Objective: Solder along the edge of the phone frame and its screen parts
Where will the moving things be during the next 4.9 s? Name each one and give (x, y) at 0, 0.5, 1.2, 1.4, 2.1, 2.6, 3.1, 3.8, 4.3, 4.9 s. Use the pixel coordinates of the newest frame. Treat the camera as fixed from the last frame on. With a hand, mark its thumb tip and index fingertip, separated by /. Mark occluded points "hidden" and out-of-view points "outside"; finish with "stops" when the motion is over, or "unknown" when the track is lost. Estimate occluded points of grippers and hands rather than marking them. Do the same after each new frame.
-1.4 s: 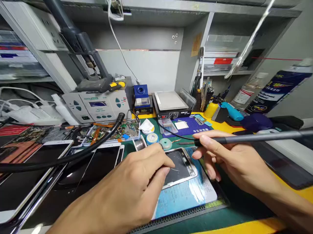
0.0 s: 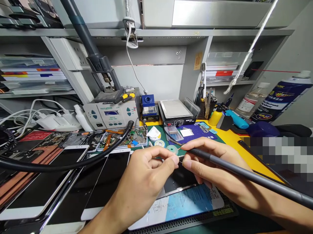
gray soldering iron: (235, 169) (245, 178) (236, 181) (234, 179) (233, 178) (233, 178) (236, 169) (239, 164) (232, 170) (229, 171)
phone frame with dark screen backing: (176, 180) (181, 175) (178, 174) stops
left hand: (182, 159)/(179, 169) (178, 167)/(179, 182) (179, 181)/(182, 194) (178, 181)/(182, 195) (179, 182)/(182, 193) stops
right hand: (181, 158)/(181, 152) (198, 163)/(193, 147) (192, 166)/(189, 147) (193, 165)/(189, 146) (192, 166)/(190, 146) (193, 166)/(189, 146) (200, 155)/(197, 141) (210, 172)/(216, 178) (201, 176)/(209, 186) (200, 176)/(206, 185)

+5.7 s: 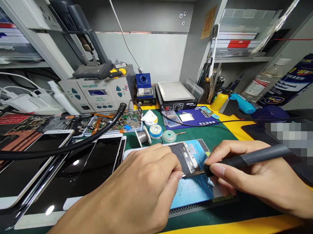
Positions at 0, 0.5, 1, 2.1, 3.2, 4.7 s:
gray soldering iron: (240, 161) (240, 161) (240, 161) (242, 164) (244, 164) (245, 163)
right hand: (203, 178)/(210, 175) (203, 165)/(212, 173) (205, 167)/(210, 176) (206, 167)/(212, 179) (203, 169)/(208, 178) (206, 164)/(213, 176)

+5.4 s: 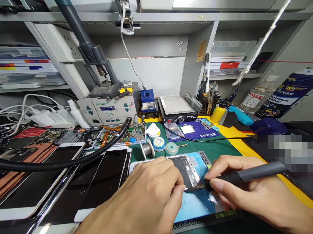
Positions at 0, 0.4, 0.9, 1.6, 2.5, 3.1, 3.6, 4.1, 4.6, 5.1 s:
left hand: (176, 186)/(180, 196) (176, 185)/(181, 195) (177, 184)/(182, 196) (177, 185)/(182, 195) (176, 184)/(181, 196) (177, 185)/(182, 195) (177, 183)/(182, 195) (187, 186)/(184, 189) (176, 183)/(180, 193) (177, 184)/(181, 195)

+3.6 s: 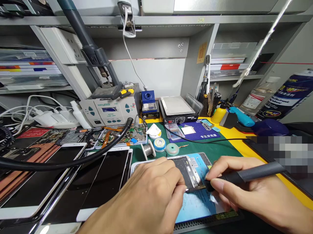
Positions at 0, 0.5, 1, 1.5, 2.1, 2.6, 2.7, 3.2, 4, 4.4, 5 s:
gray soldering iron: (240, 176) (239, 177) (240, 177) (239, 177) (241, 177) (241, 177) (241, 177) (241, 177) (250, 153) (245, 148) (241, 158)
left hand: (178, 184)/(183, 195) (188, 187)/(185, 190) (177, 184)/(181, 194) (178, 185)/(182, 195) (179, 186)/(183, 196) (179, 185)/(183, 195) (179, 184)/(182, 194) (178, 185)/(184, 195) (178, 180)/(183, 193) (179, 181)/(180, 196) (179, 182)/(180, 195)
right hand: (204, 180)/(212, 191) (206, 180)/(210, 189) (206, 179)/(210, 191) (205, 181)/(210, 190) (205, 181)/(212, 191) (205, 182)/(211, 190) (204, 181)/(211, 189) (205, 181)/(211, 190) (215, 159)/(225, 173) (212, 153)/(223, 168) (206, 166)/(214, 177)

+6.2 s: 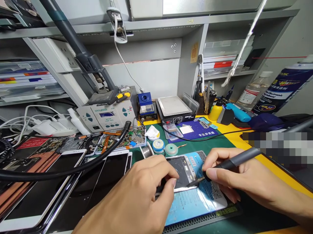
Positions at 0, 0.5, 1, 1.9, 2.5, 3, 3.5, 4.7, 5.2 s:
gray soldering iron: (237, 160) (238, 155) (238, 153) (248, 187) (244, 193) (244, 194) (245, 195) (249, 182) (245, 181)
phone frame with dark screen backing: (172, 174) (167, 176) (171, 179) (171, 167) (171, 167) (172, 167) (171, 167) hidden hidden
left hand: (171, 179)/(178, 190) (151, 196)/(159, 184) (163, 197)/(170, 177) (164, 176)/(168, 168) (164, 177)/(167, 166) (165, 178)/(168, 166) (166, 174)/(172, 171) unknown
right hand: (201, 169)/(209, 179) (203, 164)/(211, 176) (206, 160)/(213, 174) (221, 181)/(219, 187) (203, 188)/(207, 184) (215, 186)/(212, 192) (217, 185)/(210, 190) (221, 173)/(218, 178) (214, 174)/(208, 176)

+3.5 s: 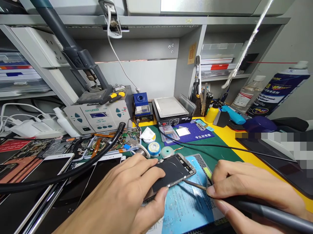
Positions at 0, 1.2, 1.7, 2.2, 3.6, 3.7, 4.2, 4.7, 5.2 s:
gray soldering iron: (247, 206) (251, 191) (246, 190) (239, 204) (244, 178) (246, 177) (235, 203) (232, 204) (244, 176)
phone frame with dark screen backing: (168, 174) hidden hidden (168, 175) (175, 173) (175, 174) (170, 177) (170, 176) (171, 179)
right hand: (216, 194)/(210, 201) (220, 180)/(218, 187) (213, 181)/(207, 184) (209, 198)/(197, 191) (206, 168)/(199, 174) (205, 164)/(199, 174) (214, 193)/(196, 186) (212, 195)/(194, 188) (207, 170)/(204, 165)

